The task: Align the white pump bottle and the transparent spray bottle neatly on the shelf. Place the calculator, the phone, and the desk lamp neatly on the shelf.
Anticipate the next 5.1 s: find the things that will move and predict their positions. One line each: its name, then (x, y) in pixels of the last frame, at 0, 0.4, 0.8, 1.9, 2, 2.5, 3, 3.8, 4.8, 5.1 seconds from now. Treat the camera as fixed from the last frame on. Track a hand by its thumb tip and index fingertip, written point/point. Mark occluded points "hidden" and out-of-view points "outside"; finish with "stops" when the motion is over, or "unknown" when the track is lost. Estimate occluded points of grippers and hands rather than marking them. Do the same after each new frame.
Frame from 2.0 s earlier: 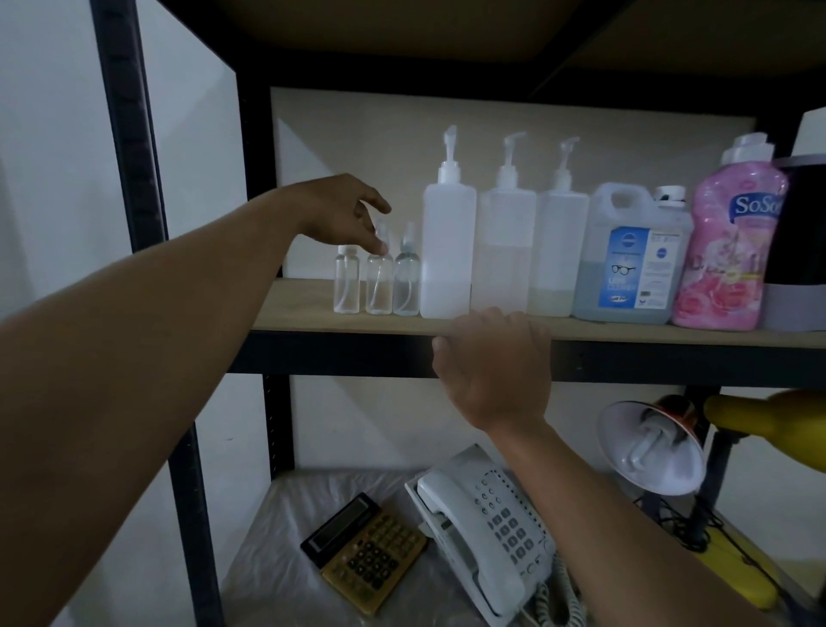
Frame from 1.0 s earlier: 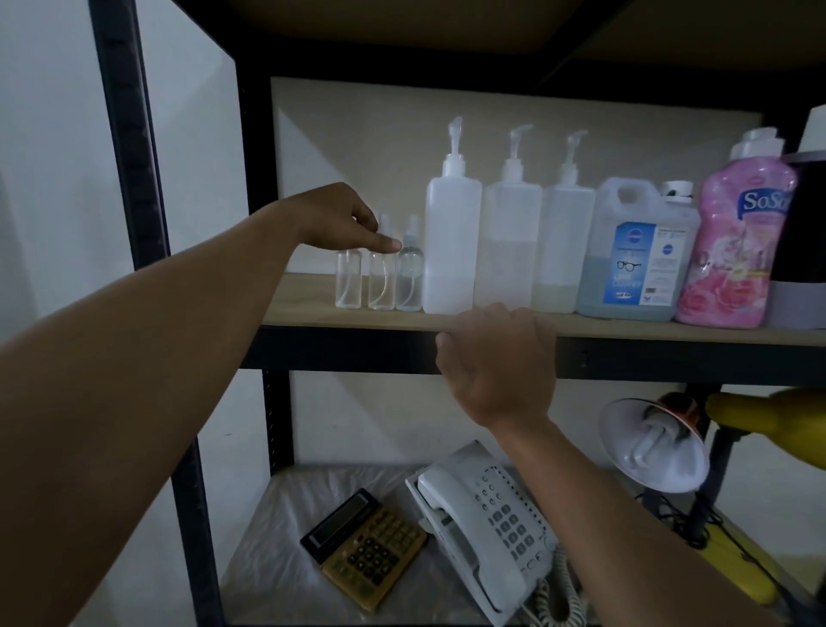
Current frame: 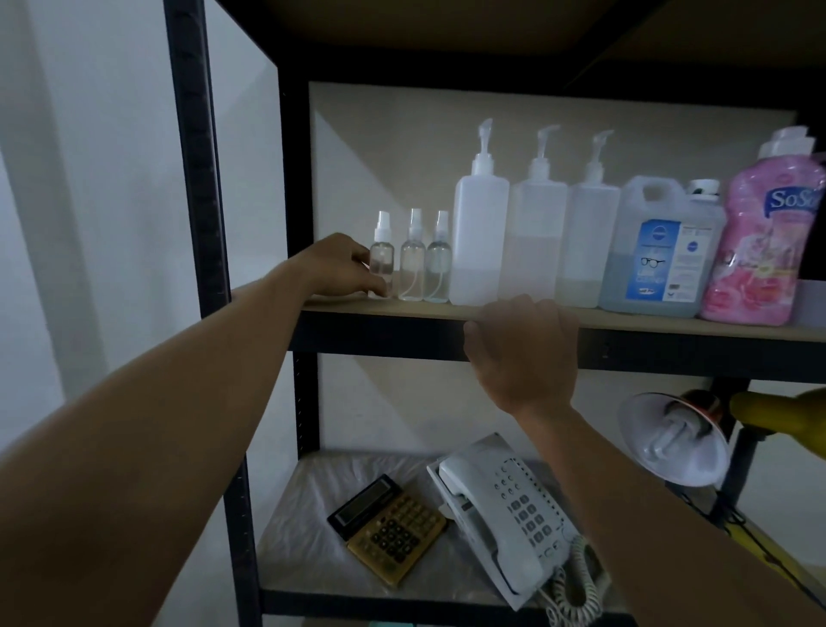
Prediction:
yellow and black calculator: (388, 529) (388, 529) (388, 529) (388, 529) (388, 529) (388, 529) (379, 529) (381, 506) stops
left hand: (392, 293)/(378, 278) (396, 293)/(379, 272) (394, 293)/(381, 275) (378, 329)/(369, 309) (381, 367)/(370, 321) (364, 544)/(353, 522) (333, 564)/(325, 557) (331, 562)/(324, 560) (332, 563)/(324, 560) (335, 568)/(326, 558)
right hand: (479, 316)/(499, 317) (479, 318)/(499, 317) (479, 317)/(498, 317) (483, 337)/(492, 314) (488, 361)/(499, 313) (409, 552)/(415, 495) (386, 596)/(409, 491) (334, 542)/(427, 502) (336, 536)/(429, 503) (366, 550)/(422, 505)

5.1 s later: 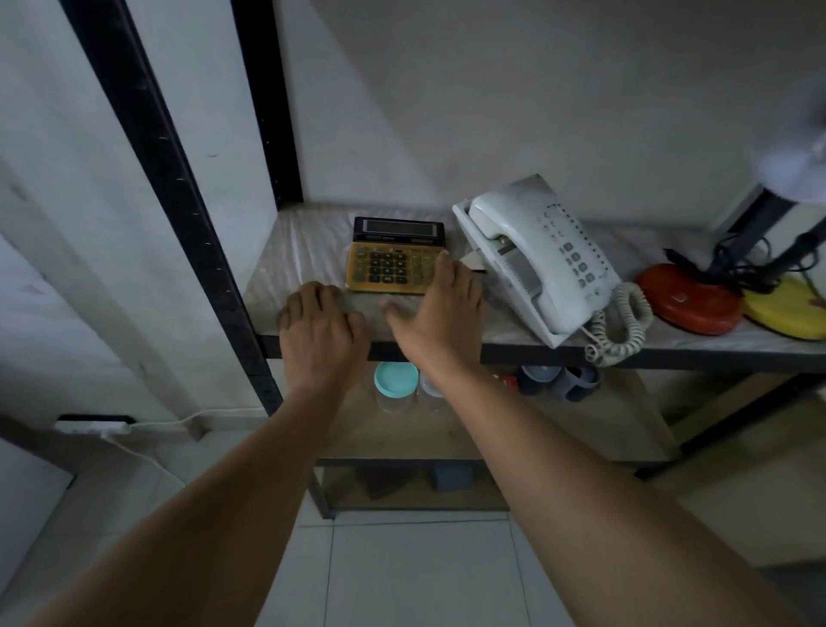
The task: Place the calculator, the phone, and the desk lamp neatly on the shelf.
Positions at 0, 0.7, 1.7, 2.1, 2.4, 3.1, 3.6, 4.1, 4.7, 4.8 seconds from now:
white corded desk phone: (538, 259) (527, 257) (522, 260) (523, 256) (529, 249) (537, 245) (535, 242) (535, 241) (542, 244) (542, 244)
left hand: (345, 315)/(331, 307) (507, 358)/(485, 322) (505, 354)/(480, 321) (507, 354)/(481, 319) (509, 351)/(477, 304) (508, 351)/(473, 303) (509, 351)/(471, 303) (510, 350)/(471, 303) (567, 358)/(571, 312) (610, 372)/(617, 328)
right hand: (382, 295)/(449, 248) (574, 282)/(620, 222) (567, 348)/(602, 243) (546, 338)/(610, 261) (524, 324)/(616, 260) (517, 319)/(613, 263) (525, 308)/(607, 260) (522, 303)/(605, 260) (641, 315)/(675, 293) (680, 323)/(713, 297)

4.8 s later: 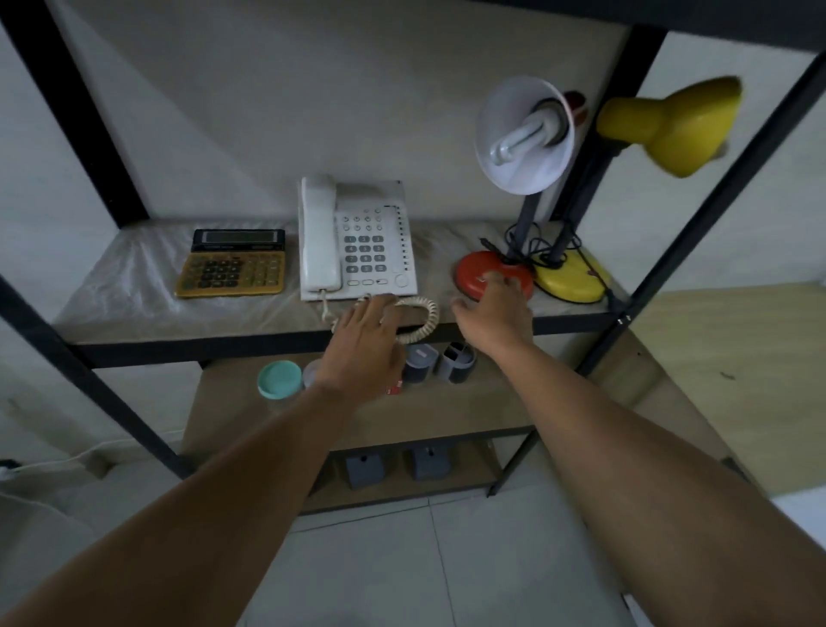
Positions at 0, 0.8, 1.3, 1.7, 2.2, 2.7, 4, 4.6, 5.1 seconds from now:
red desk lamp: (521, 229) (520, 221) (492, 226) (471, 221) stops
yellow desk lamp: (573, 222) (573, 222) (573, 222) (573, 222) (573, 222) (574, 214) (548, 211) stops
left hand: (397, 343)/(403, 306) (483, 329)/(461, 299) (478, 331)/(457, 301) (478, 329)/(458, 301) (478, 331)/(456, 302) (493, 332)/(476, 304) (509, 327)/(491, 300) stops
right hand: (454, 296)/(487, 274) (470, 276)/(521, 262) (458, 285)/(496, 259) (451, 283)/(479, 247) (449, 279)/(483, 243) (564, 272)/(597, 242) (528, 276)/(574, 255) (522, 275)/(571, 248) (524, 271)/(568, 251)

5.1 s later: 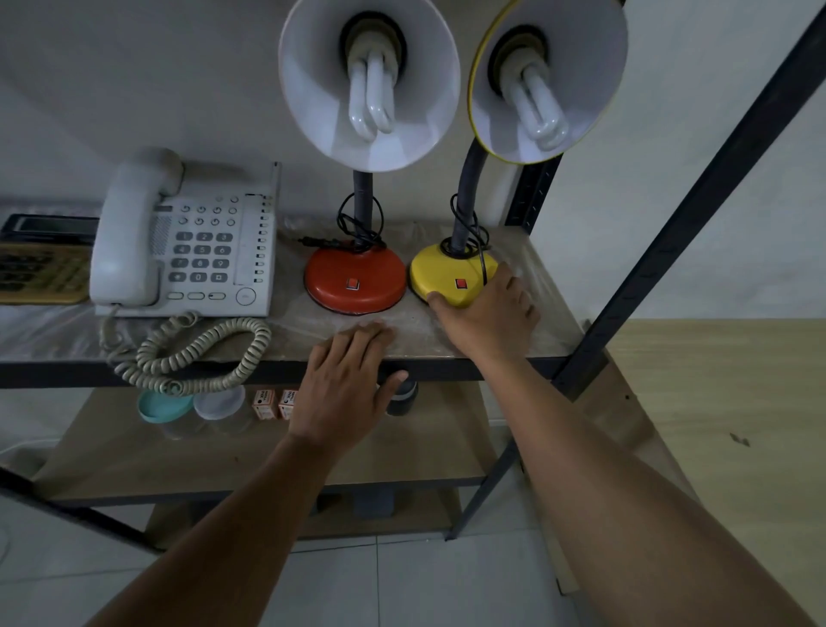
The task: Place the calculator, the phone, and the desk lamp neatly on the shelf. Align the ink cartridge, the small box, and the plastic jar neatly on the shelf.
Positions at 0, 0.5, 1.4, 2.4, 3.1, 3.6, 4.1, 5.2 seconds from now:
left hand: (398, 369)/(381, 331) (398, 370)/(382, 330) (379, 445)/(385, 422) (405, 398)/(398, 393) (396, 410)/(397, 394) (391, 416)/(399, 384) (384, 417)/(395, 388) (358, 414)/(354, 383)
right hand: (432, 292)/(503, 267) (439, 303)/(501, 276) (407, 465)/(420, 447) (410, 464)/(422, 445) (410, 464)/(421, 445) (411, 465)/(421, 445) (410, 464)/(421, 444) (390, 481)/(412, 451)

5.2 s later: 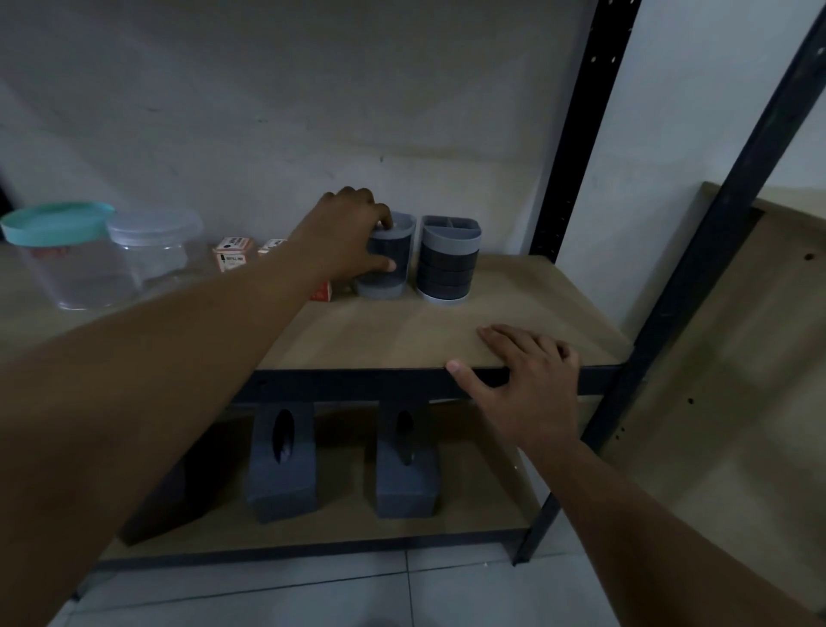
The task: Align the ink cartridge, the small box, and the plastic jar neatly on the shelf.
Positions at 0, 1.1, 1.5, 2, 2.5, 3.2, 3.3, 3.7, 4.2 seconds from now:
small red box: (321, 290) (321, 290) (313, 283) (322, 276) (323, 271) stops
orange and white refill ink box: (272, 248) (272, 248) (272, 248) (272, 248) (272, 248) (272, 248) (272, 248) (281, 277) (274, 268)
left hand: (392, 269)/(384, 224) (348, 238)/(348, 204) (334, 260)/(325, 242) (334, 269)/(334, 223) (324, 275)/(337, 215) (320, 274)/(340, 209) (320, 273)/(339, 209) (294, 293)/(300, 274) (275, 293)/(260, 229)
right hand: (456, 359)/(484, 333) (457, 359)/(484, 332) (456, 357)/(484, 330) (456, 358)/(485, 333) (454, 358)/(485, 332) (456, 358)/(485, 332) (455, 358)/(485, 333) (457, 358)/(485, 332) (440, 358)/(466, 329)

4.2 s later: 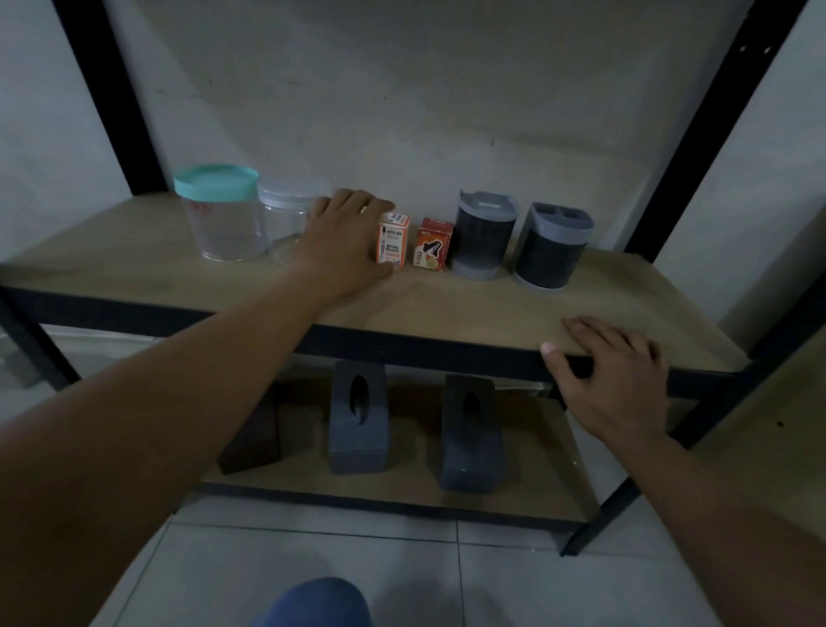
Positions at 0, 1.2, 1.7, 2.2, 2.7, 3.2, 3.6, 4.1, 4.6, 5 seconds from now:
left hand: (392, 264)/(385, 202) (395, 244)/(394, 212) (400, 248)/(400, 211) (391, 240)/(397, 210) (394, 250)/(399, 209) (399, 249)/(400, 209) (383, 253)/(398, 183) (351, 236)/(366, 205) (352, 236)/(367, 205) (367, 236)/(364, 206)
right hand: (550, 342)/(570, 318) (416, 335)/(453, 306) stops

